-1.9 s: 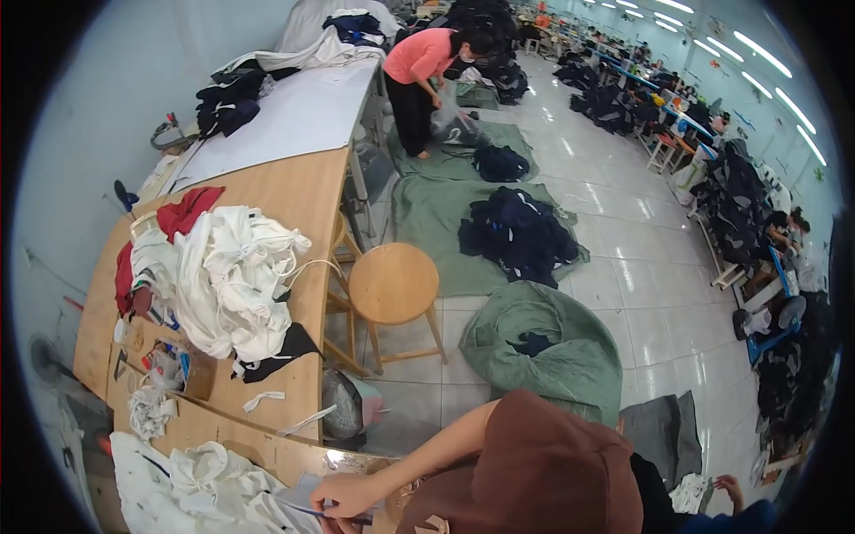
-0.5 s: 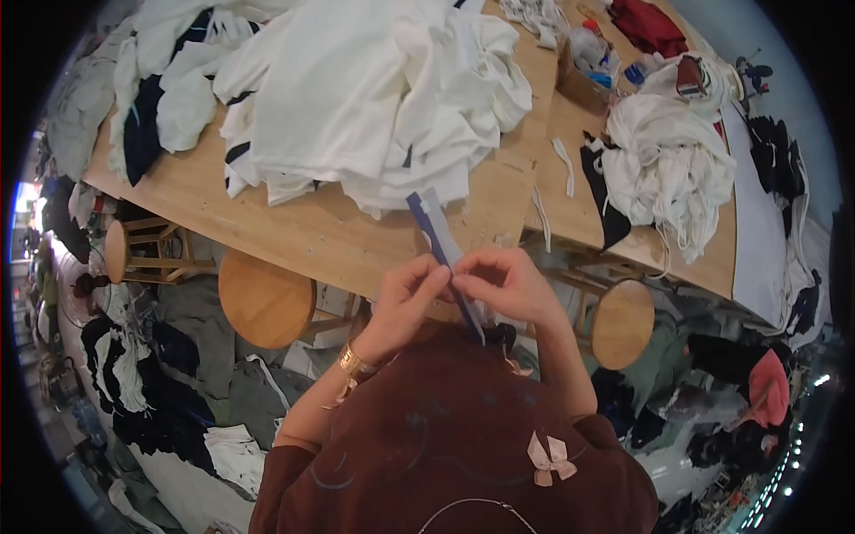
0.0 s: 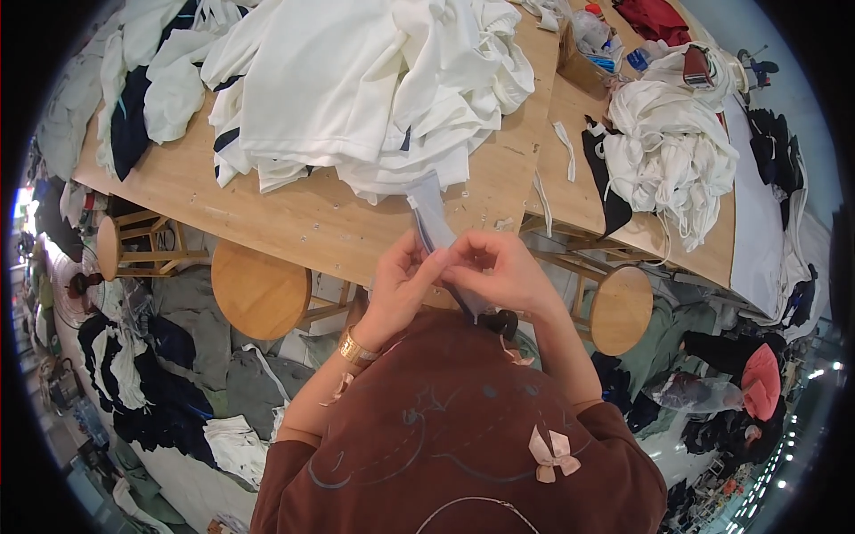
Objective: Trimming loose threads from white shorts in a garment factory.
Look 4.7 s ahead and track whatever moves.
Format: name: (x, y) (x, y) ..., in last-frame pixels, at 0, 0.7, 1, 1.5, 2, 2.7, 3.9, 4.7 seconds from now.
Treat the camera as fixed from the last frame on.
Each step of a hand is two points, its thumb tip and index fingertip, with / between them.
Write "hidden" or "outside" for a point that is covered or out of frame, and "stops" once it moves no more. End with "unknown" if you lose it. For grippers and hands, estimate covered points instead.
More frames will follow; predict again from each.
blue plastic mask packet: (438, 238) (432, 244) (445, 218) (493, 242) (460, 239) (456, 248) (389, 212) (340, 260)
left hand: (440, 249)/(444, 254) (426, 244)/(403, 260) (455, 251)/(434, 263) (506, 294)/(494, 289) (415, 222)/(432, 231) (431, 231)/(438, 226) (353, 214)/(359, 192) (341, 272)/(323, 232)
right hand: (452, 270)/(453, 266) (480, 238)/(478, 228) (485, 263)/(473, 248) (473, 279)/(466, 266) (461, 260)/(458, 234) (446, 249)/(439, 230) (467, 218)/(433, 221) (359, 247)/(341, 230)

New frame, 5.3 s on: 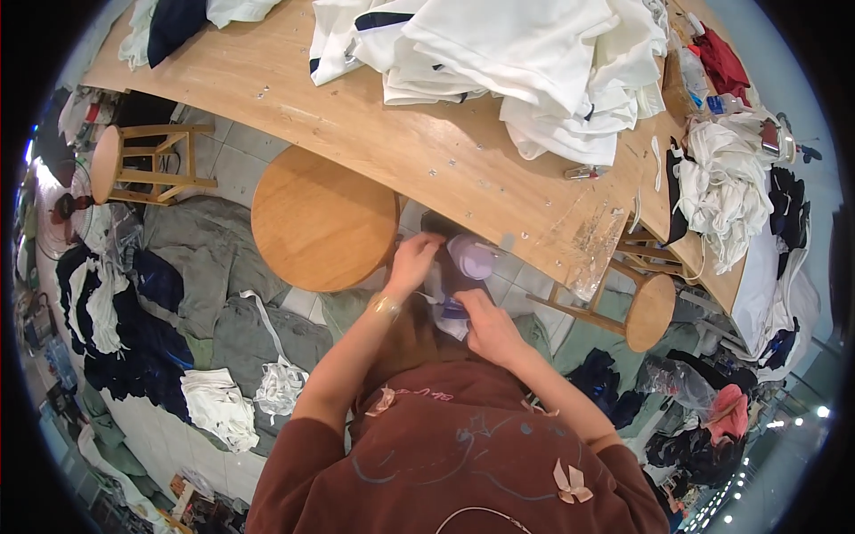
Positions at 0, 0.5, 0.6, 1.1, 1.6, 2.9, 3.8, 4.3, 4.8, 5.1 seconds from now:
blue plastic mask packet: (454, 310) (418, 259) (421, 250) hidden hidden hidden hidden hidden hidden hidden
small turquoise and white inhaler: hidden hidden hidden hidden hidden hidden hidden hidden (574, 320) (543, 236)
left hand: (436, 242)/(441, 239) (429, 237)/(423, 231) (428, 247)/(420, 235) (426, 273)/(414, 248) (416, 268)/(406, 241) (470, 327)/(469, 319) (457, 333)/(452, 327) (465, 316)/(462, 310) outside/(607, 532) outside
right hand: (472, 322)/(456, 299) (437, 284)/(431, 264) (428, 273)/(426, 253) (423, 243)/(426, 241) (411, 276)/(411, 269) (465, 382)/(464, 375) (440, 352)/(451, 338) (462, 374)/(466, 361) (568, 329)/(572, 312) (547, 268)/(555, 232)

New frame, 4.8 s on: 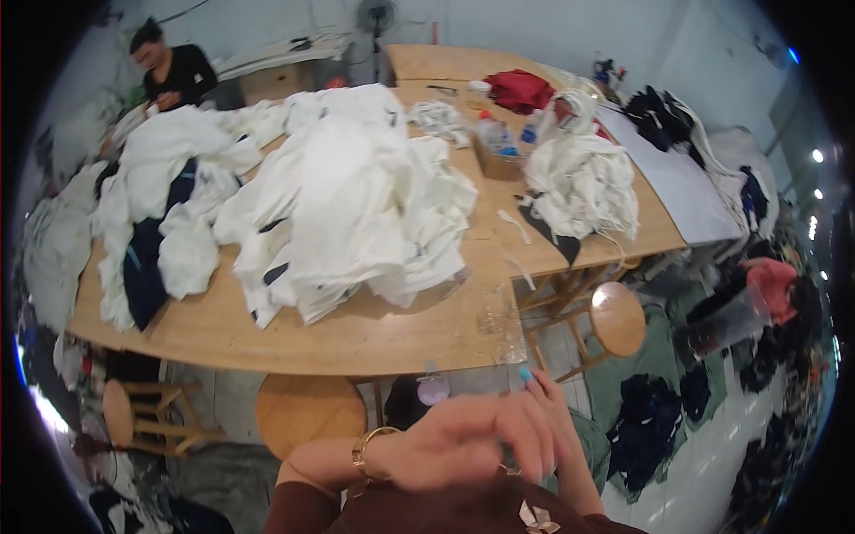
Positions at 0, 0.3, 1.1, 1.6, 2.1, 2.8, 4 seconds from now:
small turquoise and white inhaler: (526, 378) (422, 344) (385, 408) (434, 377) (493, 414) (649, 488) (637, 485)
left hand: (493, 457)/(528, 467) outside (368, 412)/(376, 385) (440, 417)/(461, 410) (423, 433)/(418, 400) (410, 418)/(417, 411) (454, 428)/(464, 422)
right hand: (526, 387)/(522, 374) (436, 360)/(429, 337) (408, 419)/(382, 385) (456, 368)/(415, 364) (607, 512)/(614, 505) outside/(621, 522) outside/(659, 510)

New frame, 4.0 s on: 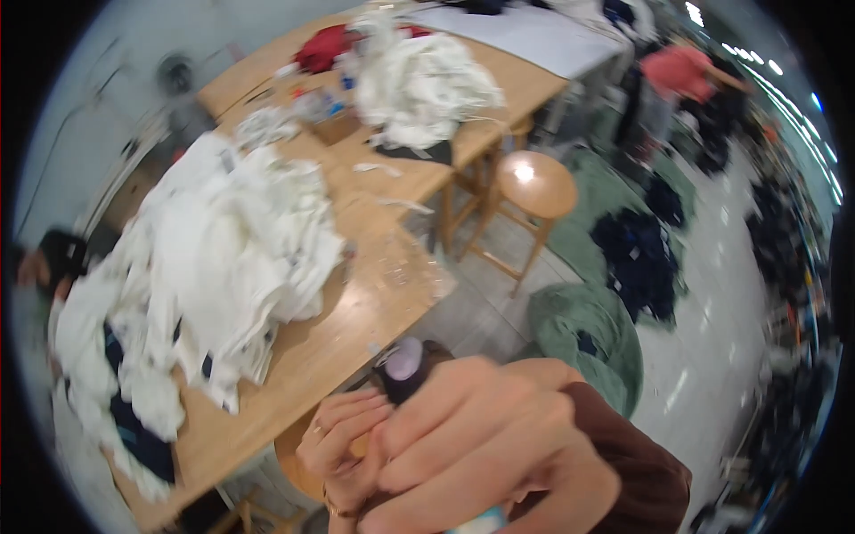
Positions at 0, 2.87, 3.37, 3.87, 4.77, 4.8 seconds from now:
small turquoise and white inhaler: (481, 522) hidden hidden outside (410, 378) (416, 372)

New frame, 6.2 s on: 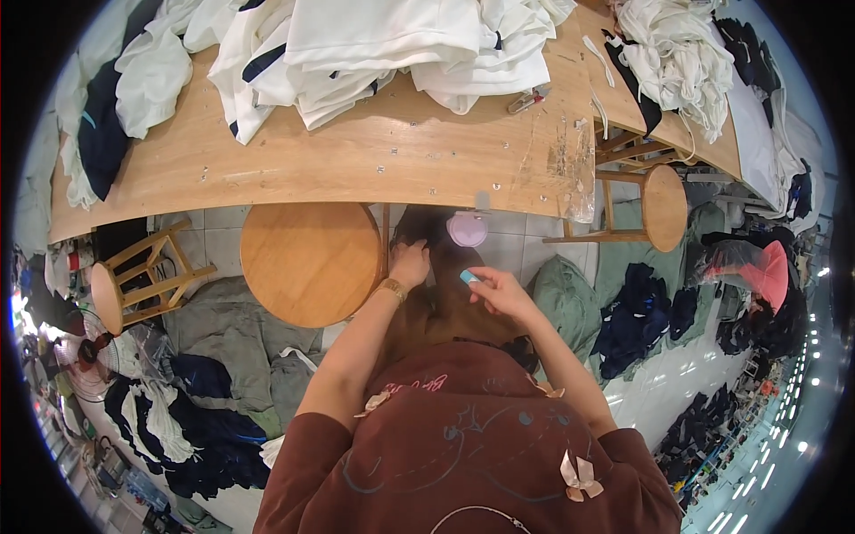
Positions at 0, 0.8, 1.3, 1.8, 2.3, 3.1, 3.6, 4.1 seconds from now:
left hand: (426, 249)/(420, 242) (427, 276)/(422, 267) (423, 265)/(420, 254) (480, 425)/(504, 379) unknown
right hand: (473, 285)/(467, 273) (524, 343)/(519, 341) (522, 337)/(524, 333) (529, 322)/(519, 299) unknown

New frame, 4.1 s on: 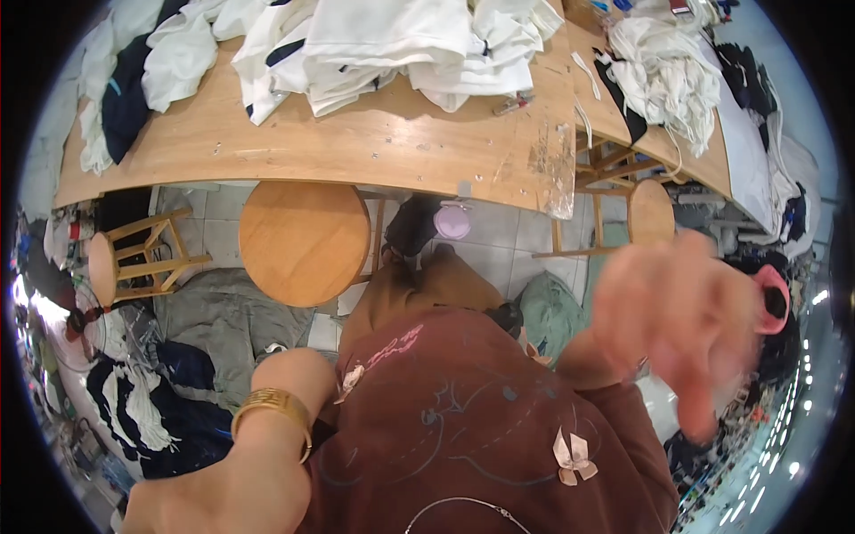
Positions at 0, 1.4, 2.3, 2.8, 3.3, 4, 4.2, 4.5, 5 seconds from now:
round wooden stool: (303, 242) (303, 242) (308, 247) (301, 254) (287, 257) hidden hidden hidden hidden
right hand: (694, 426)/(676, 367) (450, 228)/(444, 217) (360, 239)/(375, 238) (315, 244)/(322, 212) (294, 256)/(285, 224) (313, 235)/(306, 209) (327, 234)/(321, 210) (320, 235)/(314, 217) (315, 249)/(310, 237)

